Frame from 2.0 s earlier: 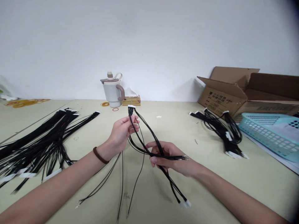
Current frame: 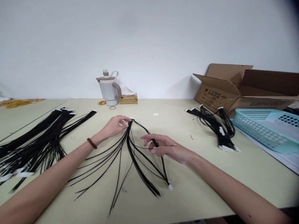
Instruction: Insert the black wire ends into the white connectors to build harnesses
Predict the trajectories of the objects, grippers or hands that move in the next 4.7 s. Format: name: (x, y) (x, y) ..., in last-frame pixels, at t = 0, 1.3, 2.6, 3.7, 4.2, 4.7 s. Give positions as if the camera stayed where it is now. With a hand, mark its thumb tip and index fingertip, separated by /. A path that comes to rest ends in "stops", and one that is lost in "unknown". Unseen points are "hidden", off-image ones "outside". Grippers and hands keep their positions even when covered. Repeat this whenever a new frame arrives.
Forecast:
black wire harness with white connectors: (132, 152) (129, 157) (131, 159) (134, 153) (136, 152) (139, 155)
left hand: (130, 126)/(132, 122) (128, 125)/(126, 119) (138, 125)/(142, 126) (151, 167)/(151, 179) (141, 151)/(146, 157) (133, 140)/(138, 142)
right hand: (152, 153)/(141, 139) (147, 152)/(141, 156) (149, 144)/(145, 143) (148, 148)/(144, 138) (147, 160)/(140, 143) (147, 150)/(147, 134)

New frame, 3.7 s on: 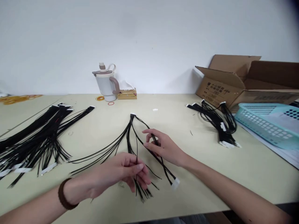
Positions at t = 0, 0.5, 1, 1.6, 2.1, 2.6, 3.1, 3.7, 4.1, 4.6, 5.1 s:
black wire harness with white connectors: (131, 149) (132, 148) (136, 152) (134, 145) (135, 142) (134, 146) (137, 145) stops
left hand: (147, 164)/(148, 176) (138, 148)/(143, 154) (129, 136)/(135, 138) (126, 129)/(132, 132) (125, 130)/(131, 135) (128, 133)/(131, 137) (134, 146)/(132, 136) (135, 153)/(131, 138) (135, 156)/(131, 139) (136, 154)/(133, 140) (137, 155)/(134, 141)
right hand: (145, 144)/(141, 134) (144, 157)/(136, 140) (143, 147)/(145, 130) (141, 156)/(132, 166) (145, 149)/(149, 152) (138, 166)/(143, 158) (142, 169)/(144, 162) (142, 170)/(144, 163) stops

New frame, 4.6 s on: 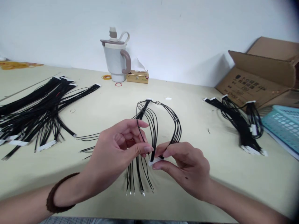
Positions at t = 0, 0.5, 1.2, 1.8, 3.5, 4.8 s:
black wire harness with white connectors: (154, 137) (153, 137) (151, 136) (148, 131) (150, 127) (179, 138)
left hand: (152, 147)/(148, 129) (152, 148)/(149, 130) (154, 151)/(151, 135) (153, 151)/(148, 142) unknown
right hand: (155, 167)/(162, 160) (154, 168)/(161, 159) (151, 167)/(155, 157) (151, 165)/(153, 154) (199, 113)/(189, 115) (196, 100)/(181, 105)

